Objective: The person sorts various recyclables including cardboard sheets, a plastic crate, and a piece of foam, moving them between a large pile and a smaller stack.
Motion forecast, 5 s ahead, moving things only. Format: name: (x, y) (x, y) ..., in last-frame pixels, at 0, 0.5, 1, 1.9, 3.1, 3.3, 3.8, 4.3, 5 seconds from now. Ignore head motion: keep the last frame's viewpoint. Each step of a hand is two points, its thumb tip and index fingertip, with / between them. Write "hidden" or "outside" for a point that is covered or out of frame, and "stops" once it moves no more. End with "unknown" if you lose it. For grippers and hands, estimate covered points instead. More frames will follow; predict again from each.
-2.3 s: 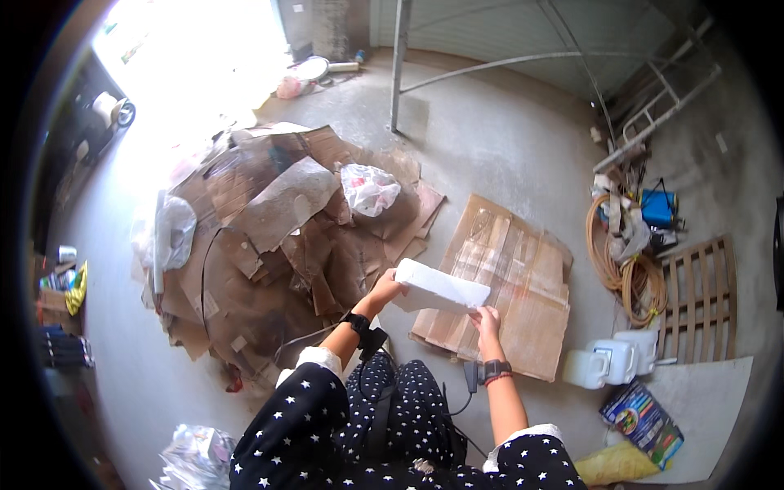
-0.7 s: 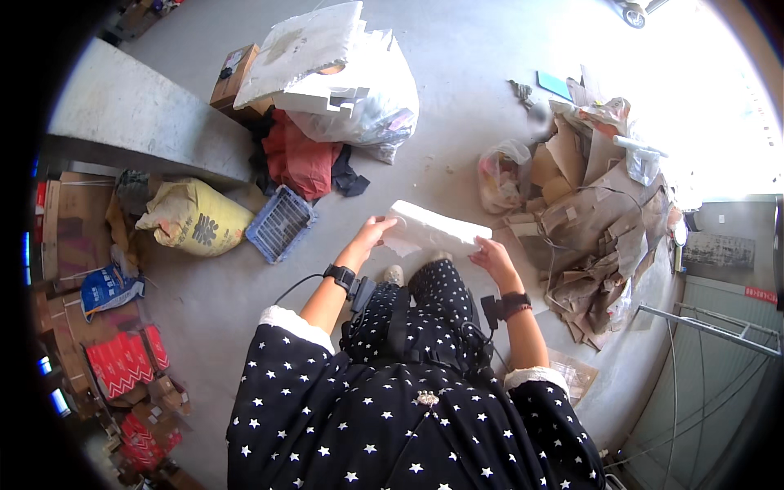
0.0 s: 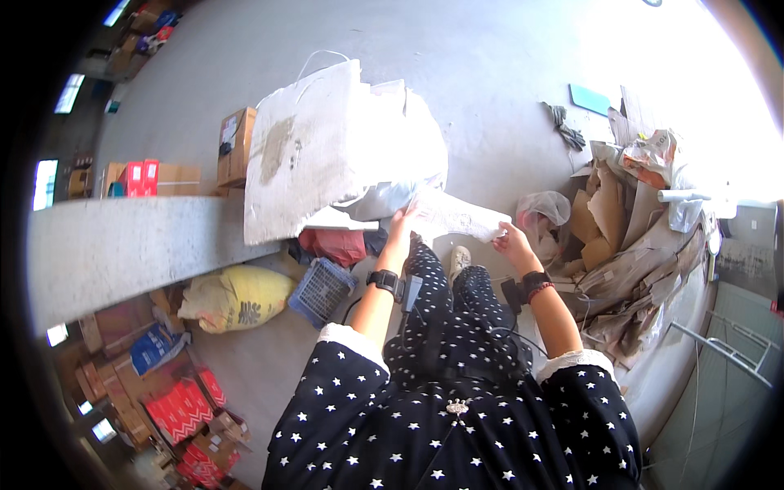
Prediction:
white foam piece: (459, 217) (399, 186) (385, 174) (385, 174) hidden hidden hidden hidden hidden
black packing strap: (662, 239) (662, 239) (662, 239) (662, 239) (662, 239) (662, 239) (662, 239) (662, 239) (674, 253)
left hand: (419, 212)/(420, 205) (379, 215)/(376, 208) (382, 193)/(391, 196) (425, 229)/(424, 230) (602, 265)/(602, 260) (645, 314)/(644, 308) (647, 331)/(644, 325) (646, 296)/(643, 290) (659, 248)/(659, 244)
right hand: (503, 224)/(500, 229) (421, 157)/(419, 171) (423, 162)/(426, 172) (476, 265)/(473, 263) (592, 409)/(589, 407) (587, 416)/(583, 415) (595, 422)/(592, 423) (652, 361)/(649, 359) (624, 346)/(621, 346)

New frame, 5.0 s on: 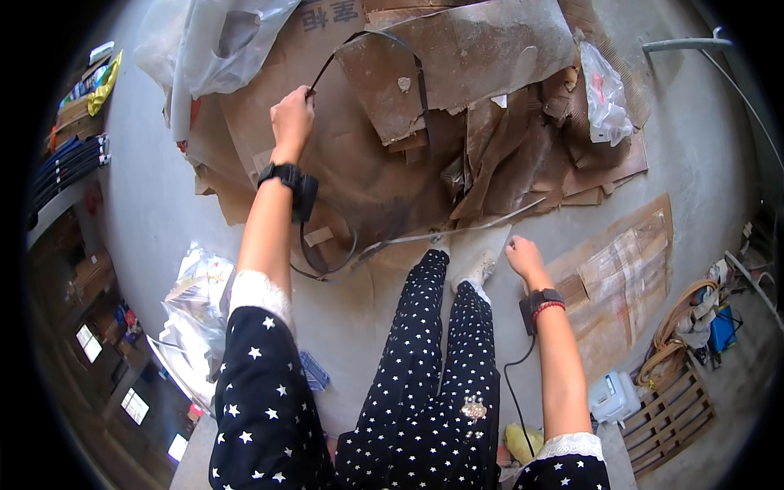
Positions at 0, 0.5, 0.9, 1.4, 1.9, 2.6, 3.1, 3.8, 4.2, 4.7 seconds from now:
black packing strap: (358, 34) (242, 190) (254, 369) (273, 299) hidden hidden hidden hidden hidden hidden
narrow torn cardboard sheet: (459, 61) (459, 61) (459, 61) (459, 61) (496, 58) (625, 201) (616, 301) (662, 312) (679, 349) (621, 302)
left hand: (310, 99)/(309, 92) (211, 286)/(209, 279) (234, 417)/(232, 415) (387, 115)/(375, 101) (409, 120)/(404, 110) (606, 299)/(620, 297) (605, 407)/(620, 404) (704, 385)/(706, 384) (691, 403)/(689, 405) (564, 364)/(567, 362)
right hand: (510, 248)/(511, 246) (489, 185)/(490, 184) (461, 150)/(456, 132) (398, 88)/(392, 66) (441, 83)/(422, 55) (681, 303)/(681, 297) (651, 386)/(653, 387) (697, 385)/(699, 382) (682, 418)/(684, 419) (560, 381)/(566, 376)

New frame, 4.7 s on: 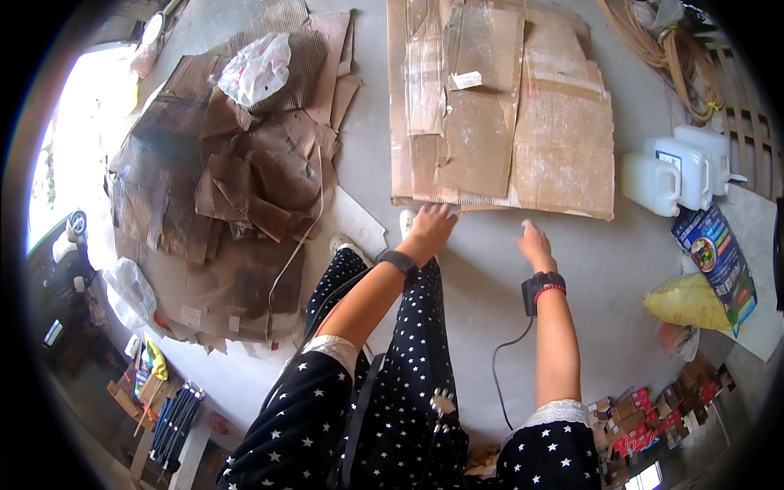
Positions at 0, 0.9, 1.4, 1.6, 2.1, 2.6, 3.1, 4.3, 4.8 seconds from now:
left hand: (443, 229)/(449, 222) (255, 282)/(254, 279) (227, 341)/(228, 338) (220, 333)/(221, 332) (197, 316)/(197, 313) (184, 305)/(184, 304) (166, 269)/(170, 269) (162, 238)/(163, 240) (148, 212)/(146, 212)
right hand: (518, 238)/(524, 224) (534, 236)/(535, 237) (320, 242)/(327, 228) (270, 254)/(277, 240) (369, 218)/(377, 209) (445, 226)/(451, 224) (351, 293)/(359, 289) (221, 265)/(225, 264) (222, 246)/(226, 245)

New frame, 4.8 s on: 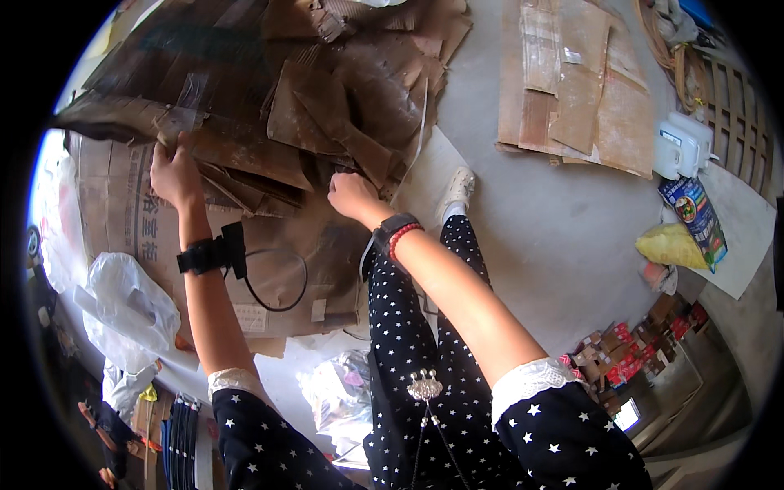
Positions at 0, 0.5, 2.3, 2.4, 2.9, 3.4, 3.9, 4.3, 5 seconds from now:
large flattened cardboard box: (184, 86) (289, 15) (495, 66) (500, 68) (514, 66) (478, 64) (502, 48) outside hidden
left hand: (184, 133)/(172, 137) (319, 62)/(311, 69) (499, 195)/(501, 192) (503, 199)/(505, 196) (530, 203)/(533, 202) (497, 188)/(501, 182) (474, 171)/(479, 164) (664, 24)/(661, 18) unknown
right hand: (338, 189)/(338, 189) (400, 136)/(397, 138) (566, 151)/(556, 160) (572, 154)/(560, 165) (585, 164)/(576, 168) (565, 152)/(546, 163) (602, 146)/(594, 147) (716, 71)/(709, 71) unknown

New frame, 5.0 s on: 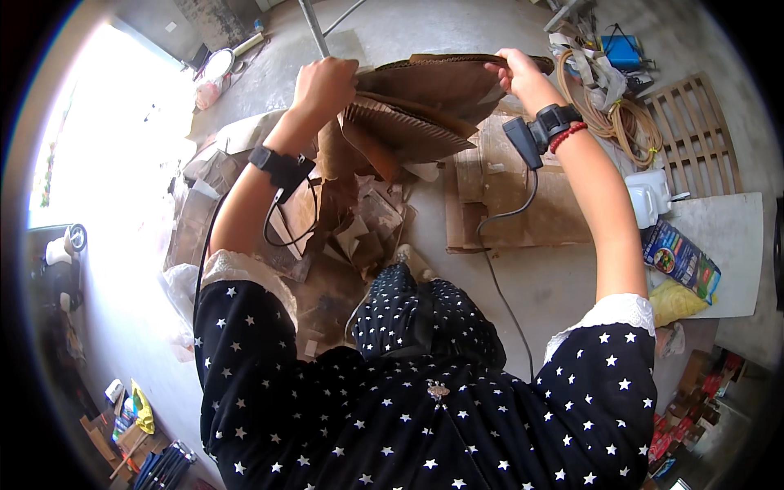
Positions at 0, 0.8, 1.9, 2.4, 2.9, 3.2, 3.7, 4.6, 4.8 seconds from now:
large flattened cardboard box: (423, 98) (480, 76) (644, 88) (688, 139) (679, 139) (636, 100) (590, 86) (516, 169) (518, 171)
left hand: (352, 79)/(347, 78) outside unknown
right hand: (498, 53)/(493, 55) (595, 39)/(587, 38) unknown

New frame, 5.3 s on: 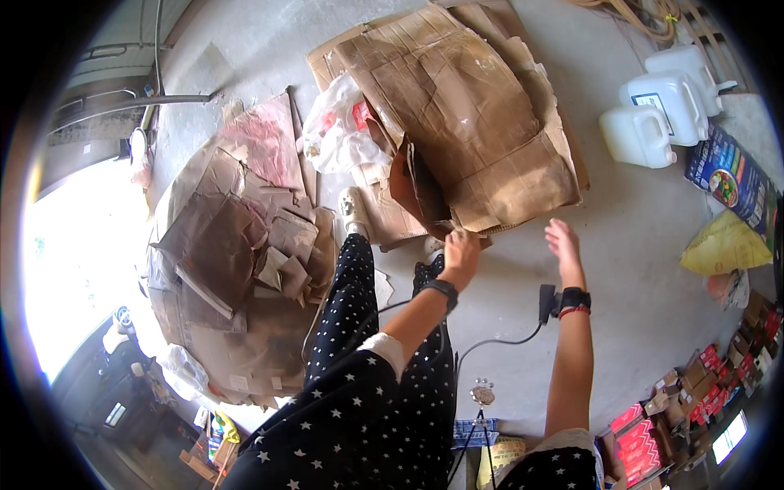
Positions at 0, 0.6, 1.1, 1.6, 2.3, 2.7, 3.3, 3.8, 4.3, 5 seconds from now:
large flattened cardboard box: (459, 129) (465, 107) stops
white plastic bag with red print: (339, 127) (339, 127) (326, 119) (323, 118) (248, 138) (179, 71) outside stops
left hand: (469, 249)/(469, 239) (323, 216)/(322, 215) (316, 175)/(314, 172) (306, 176)/(307, 174) (284, 183)/(287, 187) (195, 81)/(206, 77) (217, 186)/(223, 193) (271, 320)/(276, 322) (271, 395)/(273, 393) (268, 397)/(268, 394)
right hand: (555, 221)/(550, 222) (478, 273)/(477, 275) (381, 155)/(383, 150) (371, 136)/(371, 135) (274, 152)/(283, 150) (194, 36)/(198, 31) (276, 20)/(289, 5) (526, 258)/(529, 252) (574, 340)/(574, 333) (429, 319)/(436, 313)

